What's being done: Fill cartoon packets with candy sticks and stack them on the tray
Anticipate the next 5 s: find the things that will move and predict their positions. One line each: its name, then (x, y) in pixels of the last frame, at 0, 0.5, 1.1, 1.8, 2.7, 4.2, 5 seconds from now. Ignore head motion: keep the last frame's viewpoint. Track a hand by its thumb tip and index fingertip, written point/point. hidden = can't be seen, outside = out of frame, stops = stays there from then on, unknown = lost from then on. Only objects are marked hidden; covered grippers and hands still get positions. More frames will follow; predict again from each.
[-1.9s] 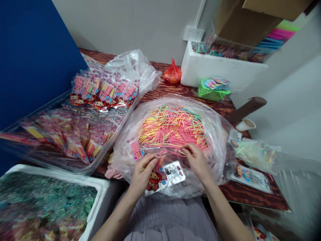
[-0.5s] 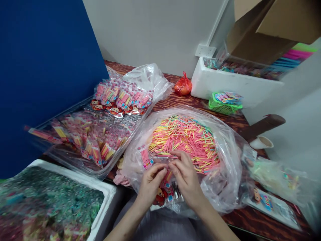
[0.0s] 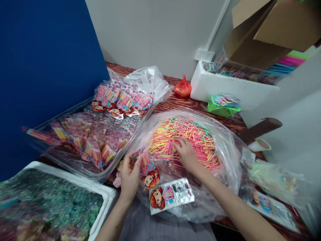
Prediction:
cartoon girl candy packet: (148, 170) (147, 170) (147, 170) (144, 163) stops
cartoon girl candy packet: (172, 195) (172, 195) (172, 195) (172, 195) (183, 189) (171, 187) (160, 179)
bunch of pink candy sticks: hidden hidden (178, 126) (176, 145) (186, 164) (185, 168) (184, 167)
right hand: (177, 149)/(170, 144) (170, 146)/(167, 144) (175, 129)/(176, 133) (173, 147)/(175, 151) (183, 166)/(181, 167) stops

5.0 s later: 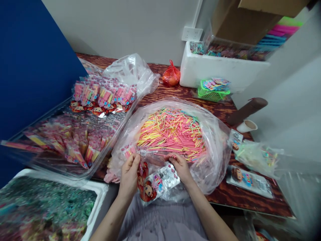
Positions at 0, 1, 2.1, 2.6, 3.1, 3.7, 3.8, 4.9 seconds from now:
cartoon girl candy packet: (142, 173) (141, 174) (142, 177) (139, 177) (135, 183) (129, 168) (132, 167) (134, 160)
bunch of pink candy sticks: (171, 157) (172, 157) (148, 144) (143, 156) (138, 174) hidden hidden hidden
left hand: (140, 156)/(142, 161) (138, 159)/(138, 161) (142, 161)/(143, 172) (142, 161)/(148, 162) (139, 165)/(144, 159) (122, 156)/(126, 154) (125, 153)/(125, 148) (135, 162)/(136, 149)
right hand: (169, 158)/(166, 159) (169, 158)/(167, 159) (148, 136)/(148, 137) (140, 152)/(138, 149) (138, 163)/(131, 166) (157, 142)/(153, 141) (156, 142)/(153, 140) (144, 145)/(143, 142)

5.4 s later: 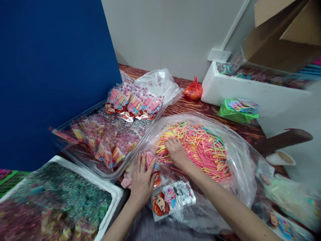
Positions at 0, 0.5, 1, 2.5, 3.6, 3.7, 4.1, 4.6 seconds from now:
cartoon girl candy packet: (174, 199) (174, 199) (174, 199) (174, 199) (174, 195) (169, 194) (163, 189) (164, 189)
bunch of yellow candy sticks: hidden (186, 139) (201, 153) (201, 180) stops
left hand: (153, 172)/(156, 159) (152, 171)/(152, 156) (188, 170)/(186, 171) (181, 183)/(181, 182) (181, 180)/(184, 182) (180, 176)/(180, 181) (174, 168)/(170, 176) (174, 171)/(168, 173)
right hand: (165, 147)/(164, 146) (183, 139)/(180, 141) (199, 151)/(198, 150) (196, 179)/(191, 177) stops

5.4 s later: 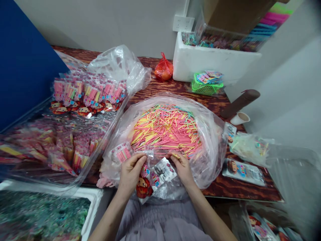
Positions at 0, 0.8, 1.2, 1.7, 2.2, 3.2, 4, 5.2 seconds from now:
cartoon girl candy packet: (144, 175) (149, 175) (147, 176) (138, 168) (129, 170) (129, 165) (124, 167) (124, 167)
bunch of yellow candy sticks: (175, 155) (164, 146) (152, 158) (141, 162) (130, 166) hidden hidden hidden
bunch of pink candy sticks: hidden hidden hidden hidden hidden hidden (162, 132) (157, 143)
left hand: (146, 158)/(147, 156) (153, 161)/(158, 160) (149, 160)/(152, 154) (138, 159)/(141, 155) (126, 159)/(126, 159) (124, 160)/(114, 149) (152, 161)/(152, 150) (156, 139)/(159, 138)
right hand: (172, 156)/(169, 154) (160, 145)/(157, 146) (160, 152)/(156, 147) (149, 161)/(145, 151) (141, 169)/(135, 159) (156, 141)/(154, 139) (158, 133)/(161, 135) (152, 149)/(153, 148)

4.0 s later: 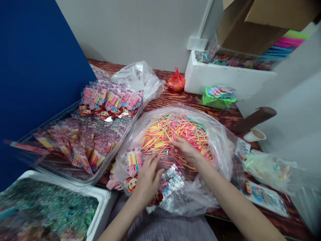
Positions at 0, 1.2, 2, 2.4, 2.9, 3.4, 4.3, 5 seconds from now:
cartoon girl candy packet: (166, 187) (166, 187) (166, 187) (166, 187) (166, 187) (166, 187) (167, 191) (157, 193)
bunch of pink candy sticks: (173, 141) (168, 151) (174, 155) (173, 152) (169, 160) (172, 163) (175, 163) (177, 162)
left hand: (162, 169)/(163, 158) (167, 147)/(170, 146) (174, 167)/(174, 174) (171, 159)/(169, 168) (166, 163)/(165, 149) (167, 179)/(165, 174) (163, 175)/(163, 178) (157, 167)/(159, 165)
right hand: (170, 141)/(172, 144) (163, 157)/(163, 156) (173, 142)/(173, 143) (170, 151)/(168, 151) (165, 160)/(162, 159) (169, 162)/(165, 163) (172, 163)/(167, 162) (172, 161)/(167, 161)

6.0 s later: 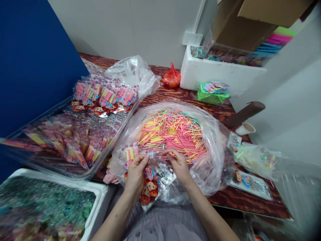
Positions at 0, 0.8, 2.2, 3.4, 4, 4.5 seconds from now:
cartoon girl candy packet: (150, 176) (154, 173) (128, 167) (130, 167) stops
bunch of pink candy sticks: (172, 155) (167, 150) (127, 163) hidden hidden hidden
bunch of yellow and pink candy sticks: hidden hidden hidden (158, 153) (168, 151) hidden
left hand: (149, 157)/(148, 160) (156, 161)/(159, 162) (120, 158)/(121, 157) (155, 154)/(155, 140) (157, 172)/(161, 165) (157, 174)/(160, 168)
right hand: (167, 154)/(162, 155) (165, 147)/(164, 149) (158, 142)/(155, 140) (156, 159)/(157, 160) (168, 156)/(168, 158) (167, 157)/(163, 156)

